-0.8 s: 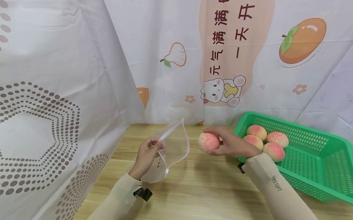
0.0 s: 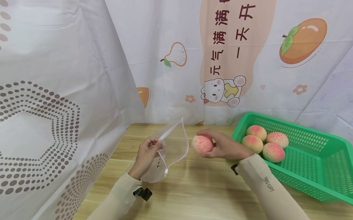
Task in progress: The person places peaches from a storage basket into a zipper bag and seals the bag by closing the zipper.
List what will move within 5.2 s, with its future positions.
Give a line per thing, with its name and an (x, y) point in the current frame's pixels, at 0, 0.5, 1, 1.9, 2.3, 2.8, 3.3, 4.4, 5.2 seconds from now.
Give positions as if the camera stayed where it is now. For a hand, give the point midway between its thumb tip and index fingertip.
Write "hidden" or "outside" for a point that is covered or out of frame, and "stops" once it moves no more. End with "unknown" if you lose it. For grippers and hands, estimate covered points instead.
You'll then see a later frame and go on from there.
peach: (202, 144) (198, 144) (194, 144) (186, 146) (185, 147) (171, 155) (159, 158) (152, 156) (150, 155)
left hand: (159, 144) (160, 143) (160, 144) (160, 143) (161, 144) (159, 140) (157, 137) (154, 133) (154, 133)
right hand: (198, 146) (193, 146) (189, 146) (180, 149) (179, 150) (184, 140) (195, 140) (203, 140) (213, 138)

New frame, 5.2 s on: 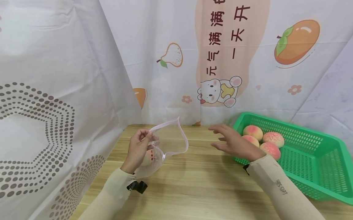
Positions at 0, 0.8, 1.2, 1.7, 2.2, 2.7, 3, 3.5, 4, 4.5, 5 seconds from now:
right hand: (209, 138) (215, 136) (219, 135) (226, 134) (231, 134) (236, 134) (239, 133) (243, 132) (247, 131) (250, 130) (253, 132)

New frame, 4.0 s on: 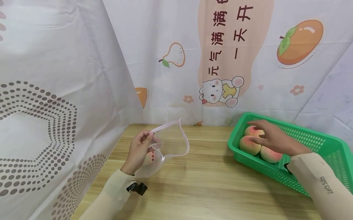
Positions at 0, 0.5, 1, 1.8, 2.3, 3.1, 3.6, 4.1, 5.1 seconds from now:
peach: (271, 153) (271, 153) (271, 153) (271, 153) (271, 153) (271, 153) (270, 152) (270, 153) (274, 147)
right hand: (249, 132) (252, 130) (255, 132) (260, 137) (263, 140) (266, 146) (266, 151) (267, 155) (271, 147)

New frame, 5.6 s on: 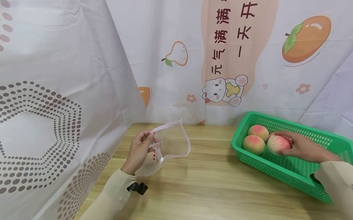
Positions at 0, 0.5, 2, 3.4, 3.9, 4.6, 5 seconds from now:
peach: (279, 144) (279, 142) (273, 137) (260, 137) (255, 137) (249, 138) (246, 138)
right hand: (278, 145) (277, 143) (272, 139) (258, 138) (253, 138) (245, 139) (242, 140)

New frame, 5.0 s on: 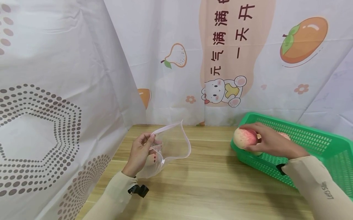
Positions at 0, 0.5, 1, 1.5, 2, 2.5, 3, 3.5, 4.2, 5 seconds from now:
peach: (245, 138) (241, 138) (237, 138) (232, 137) (229, 136) (224, 136) (221, 136) (217, 137) (211, 137) (204, 139)
right hand: (241, 140) (236, 139) (233, 139) (229, 139) (225, 139) (221, 138) (217, 139) (214, 139) (207, 140) (200, 141)

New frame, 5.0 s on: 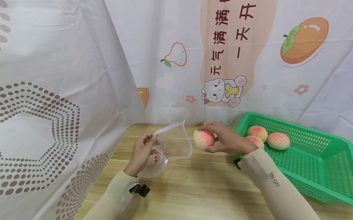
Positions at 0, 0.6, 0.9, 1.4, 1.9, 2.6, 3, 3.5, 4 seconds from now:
peach: (204, 139) (200, 139) (198, 140) (196, 141) (192, 142) (188, 144) (186, 144) (164, 155) (159, 147)
right hand: (200, 141) (196, 142) (194, 143) (192, 143) (188, 145) (184, 147) (182, 147) (186, 140) (191, 140)

